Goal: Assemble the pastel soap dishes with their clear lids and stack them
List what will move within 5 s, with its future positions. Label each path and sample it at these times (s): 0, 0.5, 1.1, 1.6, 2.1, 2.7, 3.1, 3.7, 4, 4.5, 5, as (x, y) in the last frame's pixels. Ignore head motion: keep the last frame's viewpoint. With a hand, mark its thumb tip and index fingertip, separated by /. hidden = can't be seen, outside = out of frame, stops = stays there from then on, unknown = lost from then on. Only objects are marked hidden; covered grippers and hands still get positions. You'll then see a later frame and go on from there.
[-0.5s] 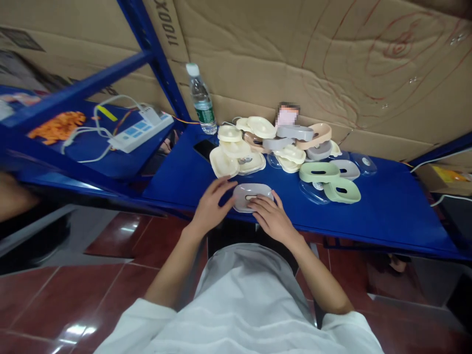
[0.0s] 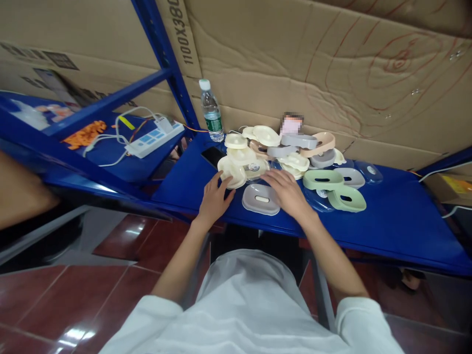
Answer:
grey slotted soap dish tray: (261, 199) (260, 198) (257, 201) (260, 203) (389, 207) (375, 203) stops
clear lid with sticker: (254, 167) (253, 171) (265, 181) (260, 198) (393, 205) (380, 199) stops
cream soap dish base: (231, 172) (212, 175) (212, 175) (212, 175) (217, 183) (258, 197) (226, 205) (225, 194) (231, 195) (260, 209) hidden
green slotted soap dish tray: (323, 179) (323, 179) (323, 179) (323, 179) (323, 179) (323, 179) (323, 179) (323, 179) (323, 179) (323, 179) (263, 204)
clear lid with sticker: hidden hidden hidden hidden (254, 179) (254, 179) (255, 177) (257, 175) (283, 200) (285, 193) (285, 193)
left hand: (233, 191)/(232, 180) (246, 208)/(247, 201) (247, 210)/(245, 198) (248, 215)/(250, 199) (230, 201)/(231, 195) (255, 217)/(260, 208) (224, 216)/(224, 213) (223, 213)/(224, 206) (225, 213)/(229, 208) (243, 224)/(248, 220) (249, 224)/(253, 208)
right hand: (274, 189)/(259, 179) (269, 179)/(258, 170) (275, 196)/(269, 178) (269, 219)/(262, 201) (375, 225)/(409, 214) (307, 214)/(311, 197) (254, 197)/(253, 180) (265, 189)/(259, 177) (288, 218)/(284, 202) (314, 189)/(312, 178) (255, 226)/(247, 217)

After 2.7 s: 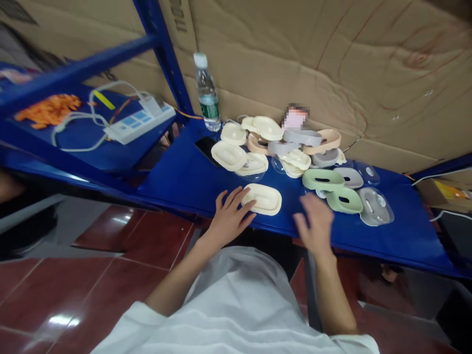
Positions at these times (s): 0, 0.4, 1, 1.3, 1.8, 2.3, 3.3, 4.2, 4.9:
cream soap dish base: (261, 200) (224, 206) (222, 193) (229, 194) (263, 213) hidden hidden hidden hidden
green slotted soap dish tray: (323, 179) (323, 179) (323, 179) (323, 179) (324, 180) (260, 206) (256, 209) (261, 209) (340, 204)
clear lid with sticker: (254, 174) (255, 173) (256, 171) (282, 199) (285, 191) (285, 191) (285, 189) (262, 205) (348, 203)
left hand: (252, 215)/(258, 206) (219, 213)/(218, 210) (217, 209)/(219, 203) (220, 210)/(224, 205) (240, 222)/(244, 218) (245, 222)/(250, 206) (244, 222)/(249, 212) (254, 223)/(251, 197) (244, 217)/(243, 196)
right hand: (307, 215)/(312, 197) (252, 194)/(252, 175) (264, 186)/(258, 173) (286, 217)/(283, 200) (314, 189)/(313, 176) (252, 225)/(243, 215) (285, 211)/(288, 191) (271, 227)/(266, 214) (336, 227)/(358, 213)

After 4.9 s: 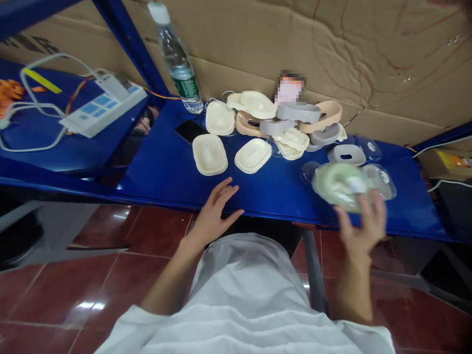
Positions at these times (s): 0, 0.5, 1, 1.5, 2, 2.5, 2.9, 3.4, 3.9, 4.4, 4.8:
green slotted soap dish tray: (341, 186) (399, 191) stops
clear lid with sticker: (350, 185) (404, 187) stops
cream soap dish base: (209, 154) (209, 154) (215, 167) (246, 191) hidden hidden hidden hidden hidden hidden hidden
green slotted soap dish tray: (349, 180) (349, 180) (338, 181) (304, 183) (251, 194) (265, 194) (263, 191) (265, 186) (262, 188) (230, 195) (206, 167)
clear lid with sticker: (309, 174) (309, 174) (309, 174) (309, 174) (309, 174) (300, 173) (303, 171) (266, 177) (263, 182) (229, 190) (204, 163)
left hand: (239, 208)/(236, 186) (207, 190)/(208, 180) (224, 190)/(227, 186) (244, 208)/(248, 196) (240, 212)/(244, 193) (246, 208)/(257, 195) (252, 210)/(256, 190) (254, 202)/(251, 166) (256, 200)/(254, 170) (218, 207)/(220, 186) (211, 186)/(188, 155)
right hand: (336, 210)/(361, 195) (379, 196)/(415, 194) (319, 187)/(318, 179) (293, 203)/(290, 187) (244, 219)/(234, 206) (293, 196)/(295, 177) (295, 196)/(302, 176) (276, 204)/(266, 187) (274, 207)/(261, 191) (286, 190)/(274, 178) (302, 172)/(296, 154)

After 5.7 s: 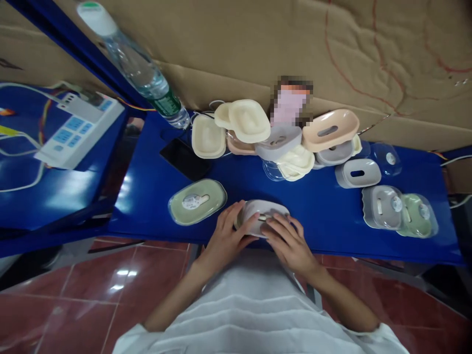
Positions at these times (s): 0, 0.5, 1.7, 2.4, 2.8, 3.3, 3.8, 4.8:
grey slotted soap dish tray: (263, 216) (254, 212) (261, 212) (261, 210) (261, 211) (256, 216) (251, 215) (218, 230)
clear lid with sticker: hidden hidden (286, 157) (285, 158) (276, 159) (251, 215) (247, 214) (216, 227)
grey slotted soap dish tray: (279, 144) (279, 144) (310, 200) (322, 200) stops
left hand: (252, 235)/(258, 217) (248, 232)/(249, 214) (249, 230)/(248, 212) (250, 230)/(247, 211) (250, 230)/(245, 207) (250, 232)/(236, 200) (250, 230)/(237, 199) (214, 247)/(193, 225)
right hand: (272, 241)/(260, 233) (266, 231)/(251, 225) (297, 187)/(294, 163) (272, 175)/(263, 143) (269, 178)/(262, 139) (251, 234)/(243, 207) (247, 228)/(238, 203) (260, 228)/(252, 209)

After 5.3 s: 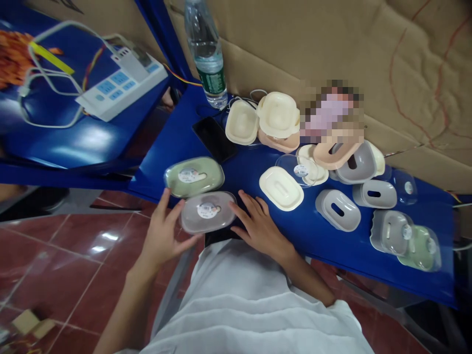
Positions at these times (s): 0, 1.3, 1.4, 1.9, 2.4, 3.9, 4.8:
green slotted soap dish tray: (194, 178) (175, 151) stops
clear lid with sticker: (190, 176) (170, 147) stops
grey slotted soap dish tray: (209, 212) (188, 195) stops
clear lid with sticker: (207, 209) (186, 192) stops
grey slotted soap dish tray: (338, 210) (338, 210) (338, 210) (335, 208) (286, 208) (271, 202) (262, 186)
cream soap dish base: (281, 188) (281, 188) (281, 188) (277, 195) (264, 203) hidden hidden
clear lid with sticker: (294, 170) (294, 170) (294, 170) (294, 170) (294, 170) (274, 201) (265, 184)
left hand: (200, 228)/(185, 200) (182, 237)/(171, 211) (227, 242)/(235, 232) (262, 208)/(273, 205) (260, 221)/(269, 204) (258, 217)/(262, 194) (253, 208)/(263, 197)
right hand: (234, 227)/(228, 204) (282, 227)/(274, 221) (308, 225)/(303, 218) (323, 229)/(328, 215) (281, 227)/(277, 220) (275, 223)/(280, 208) (288, 179)/(283, 166)

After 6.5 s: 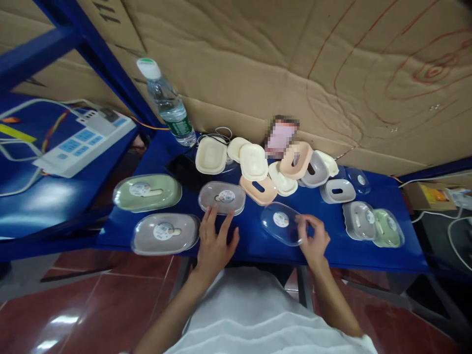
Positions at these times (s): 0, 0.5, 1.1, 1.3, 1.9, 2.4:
clear lid with sticker: (283, 223) (311, 222) stops
cream soap dish base: (254, 161) (254, 161) (260, 211) (267, 226) (253, 229) hidden
peach slotted soap dish tray: (258, 188) (258, 188) (258, 188) (258, 188) (264, 194) (262, 219)
left hand: (234, 227)/(232, 211) (270, 249)/(278, 240) (243, 253)/(255, 248) (254, 244)/(263, 238) (240, 246)/(245, 230) (246, 235)/(253, 224)
right hand: (301, 221)/(300, 217) (335, 221)/(331, 205) (279, 237)/(267, 232) (292, 249)/(277, 244) (270, 211)/(263, 201) (282, 238)/(265, 227)

